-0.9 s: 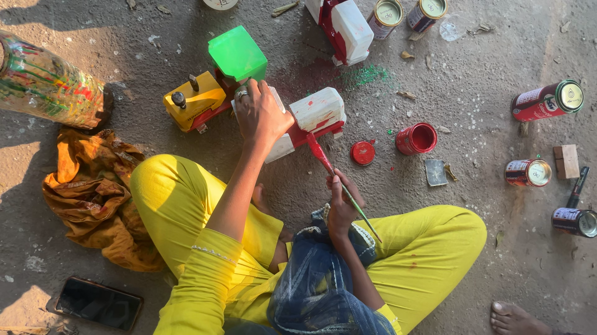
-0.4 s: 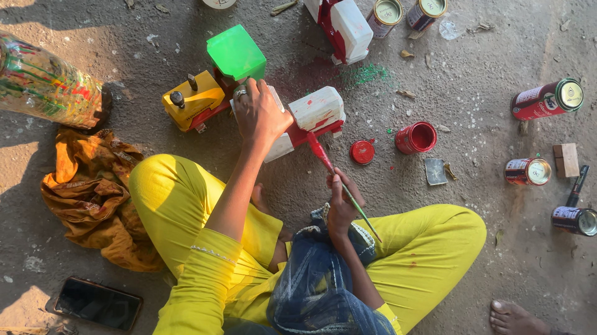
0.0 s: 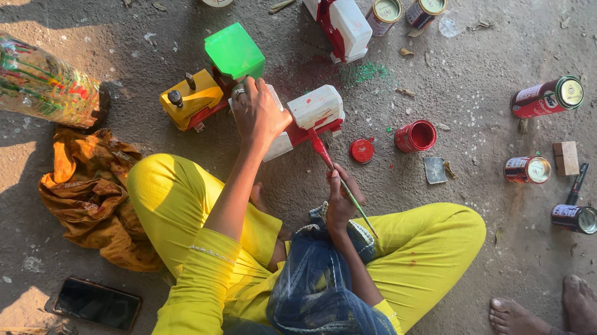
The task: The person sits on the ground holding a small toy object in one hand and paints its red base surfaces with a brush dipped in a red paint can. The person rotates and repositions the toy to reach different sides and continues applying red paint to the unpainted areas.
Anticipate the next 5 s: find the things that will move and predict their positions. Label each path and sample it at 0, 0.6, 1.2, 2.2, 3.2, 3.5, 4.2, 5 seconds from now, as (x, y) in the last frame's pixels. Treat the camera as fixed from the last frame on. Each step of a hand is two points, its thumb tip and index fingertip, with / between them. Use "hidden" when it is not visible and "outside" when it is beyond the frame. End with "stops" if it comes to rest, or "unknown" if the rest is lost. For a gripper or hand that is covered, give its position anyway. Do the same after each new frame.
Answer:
paintbrush with red tip and green handle: (340, 181) (342, 181) (344, 182) (354, 166) (358, 162) (362, 153) (366, 142) (374, 150)
left hand: (282, 109)/(261, 90) (285, 108)/(262, 87) (287, 108)/(263, 87) (293, 114)/(265, 82) stops
right hand: (335, 174)/(337, 165) (336, 170)/(338, 162) (336, 168)/(338, 162) (339, 151)/(341, 147) (344, 150)/(346, 150) (345, 143)/(346, 142) (345, 135)/(348, 136) (355, 136)/(355, 137)

